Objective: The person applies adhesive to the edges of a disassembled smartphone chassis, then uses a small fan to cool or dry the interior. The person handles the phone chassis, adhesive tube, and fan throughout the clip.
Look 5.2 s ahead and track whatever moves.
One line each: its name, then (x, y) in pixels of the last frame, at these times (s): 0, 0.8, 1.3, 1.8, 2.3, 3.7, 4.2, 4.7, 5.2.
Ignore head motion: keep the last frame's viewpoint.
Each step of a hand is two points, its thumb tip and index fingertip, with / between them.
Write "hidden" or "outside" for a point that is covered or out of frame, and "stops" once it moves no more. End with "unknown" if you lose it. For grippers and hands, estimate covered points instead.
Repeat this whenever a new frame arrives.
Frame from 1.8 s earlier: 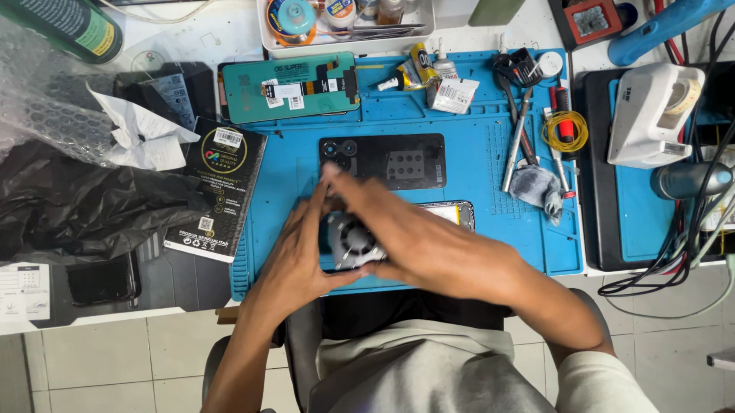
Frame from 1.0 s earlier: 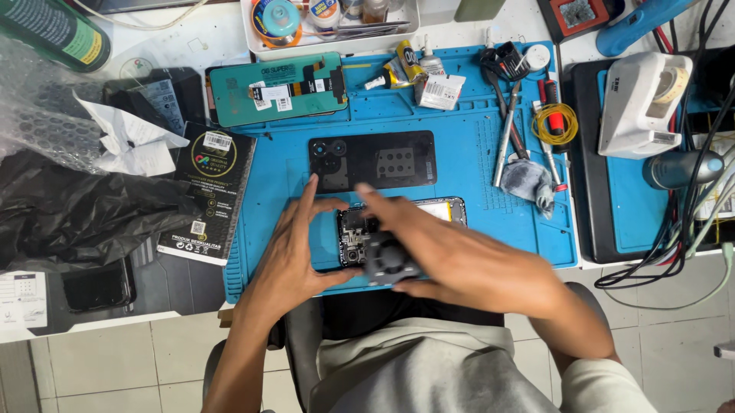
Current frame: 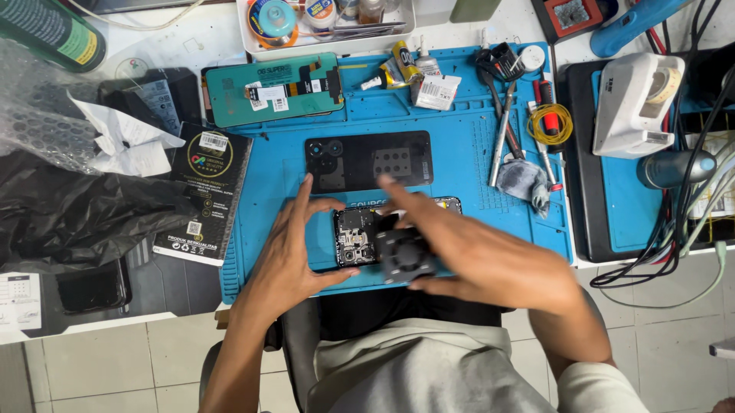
small square cooling fan: (405, 254) (373, 215) (462, 223) (345, 252) (357, 233) (341, 234) (350, 217) (355, 245) (355, 222)
right hand: (422, 294)/(390, 179) (370, 252)/(365, 132) (470, 257)/(448, 133) (352, 291)/(316, 173) (363, 269)/(337, 158) (351, 260)/(327, 154) (358, 255)/(347, 141) (369, 283)/(324, 186) (370, 264)/(334, 161)

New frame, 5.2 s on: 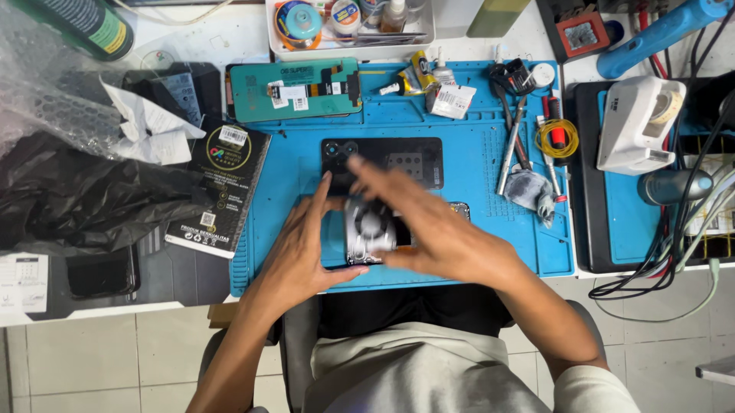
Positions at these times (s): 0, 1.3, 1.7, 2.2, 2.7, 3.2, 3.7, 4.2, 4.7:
small square cooling fan: (370, 225) (471, 238) (482, 214) (432, 201) (359, 241) (458, 237) (362, 239) (483, 199) (365, 229)
right hand: (380, 267)/(356, 165) (477, 274)/(453, 161) (480, 247)/(479, 146) (433, 240)/(417, 145) (366, 279)/(325, 185) (466, 275)/(433, 162) (367, 275)/(341, 178) (479, 239)/(478, 122) (363, 269)/(347, 169)

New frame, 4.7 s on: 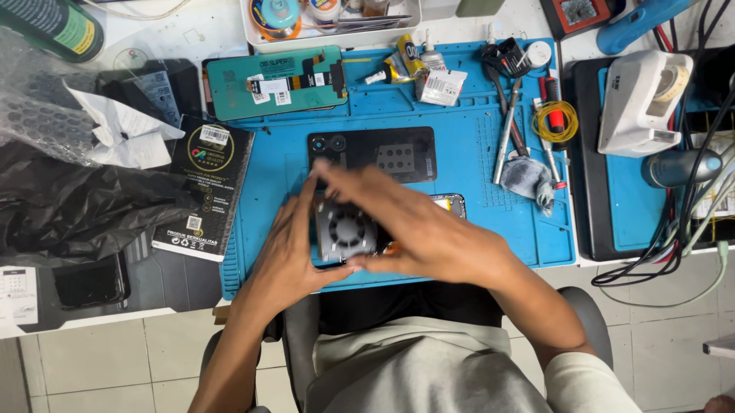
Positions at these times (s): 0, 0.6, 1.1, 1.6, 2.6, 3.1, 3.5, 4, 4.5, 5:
small square cooling fan: (347, 229) (349, 214) (438, 239) (352, 237) (468, 232) (351, 224) (350, 246) (367, 258) (466, 212) (351, 242)
right hand: (350, 269)/(322, 170) (355, 257)/(323, 149) (442, 281)/(403, 168) (356, 276)/(340, 154) (467, 267)/(473, 142) (355, 262)/(352, 138) (361, 285)/(336, 164) (378, 296)/(348, 181) (468, 249)/(488, 121) (363, 279)/(328, 161)

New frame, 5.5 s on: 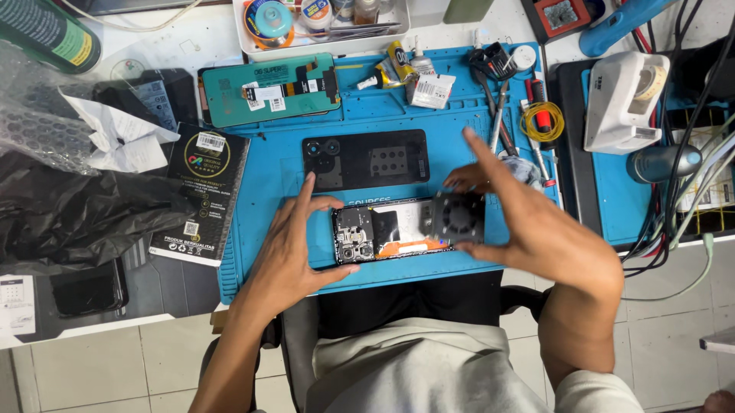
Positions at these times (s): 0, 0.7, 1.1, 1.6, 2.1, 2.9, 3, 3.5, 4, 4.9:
small square cooling fan: (459, 217) (349, 228) (455, 194) (361, 258) (421, 193) (364, 212) (396, 194) (416, 252) (432, 186) (375, 211)
right hand: (460, 254)/(470, 127) (355, 261)/(330, 147) (452, 230)/(480, 102) (371, 295)/(354, 178) (416, 228)/(447, 104) (366, 251)/(377, 125) (395, 231)/(422, 107) (429, 290)/(414, 169) (431, 224)/(481, 91) (380, 248)/(393, 120)

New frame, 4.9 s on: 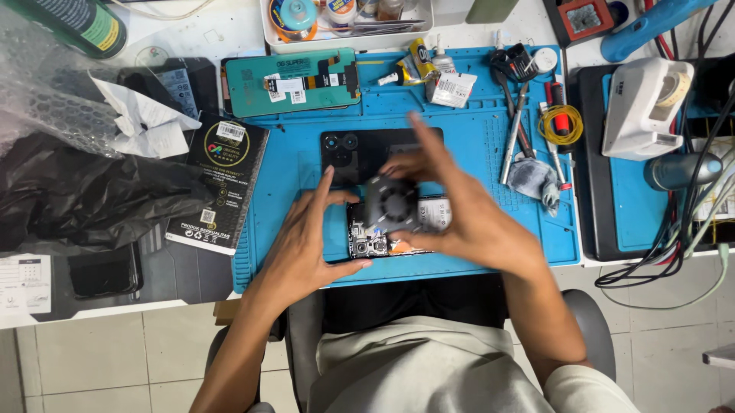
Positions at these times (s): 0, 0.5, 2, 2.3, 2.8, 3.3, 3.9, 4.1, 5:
small square cooling fan: (392, 204) (442, 237) (368, 239) (433, 193) (394, 248) (458, 193) (369, 247) (378, 202) (457, 194)
right hand: (394, 242)/(415, 114) (445, 276)/(455, 150) (376, 278)/(365, 152) (429, 230)/(461, 101) (403, 292)/(391, 163) (449, 229)/(488, 99) (382, 287)/(369, 161) (373, 238)/(401, 109) (453, 230)/(499, 96)

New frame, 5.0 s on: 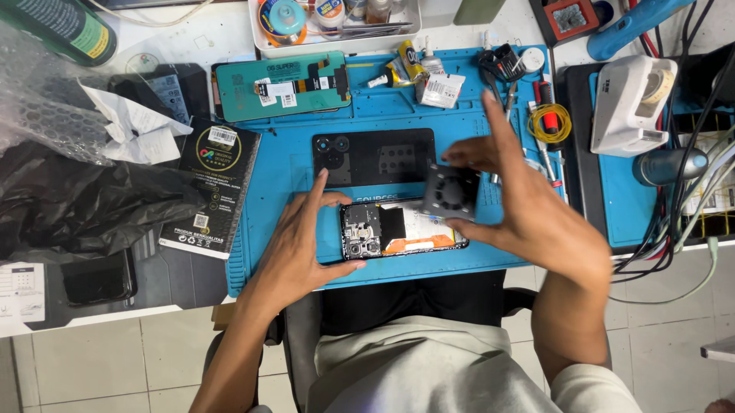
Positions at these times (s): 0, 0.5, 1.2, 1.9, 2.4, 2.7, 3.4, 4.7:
small square cooling fan: (451, 192) (373, 255) (393, 202) (479, 190) (355, 252) (359, 229) (376, 213) (410, 189)
right hand: (448, 227)/(491, 94) (385, 293)/(373, 172) (393, 239)/(429, 109) (475, 225)/(531, 85) (367, 294)/(340, 166) (360, 276)/(352, 142) (371, 253)/(366, 127) (410, 231)/(424, 93)

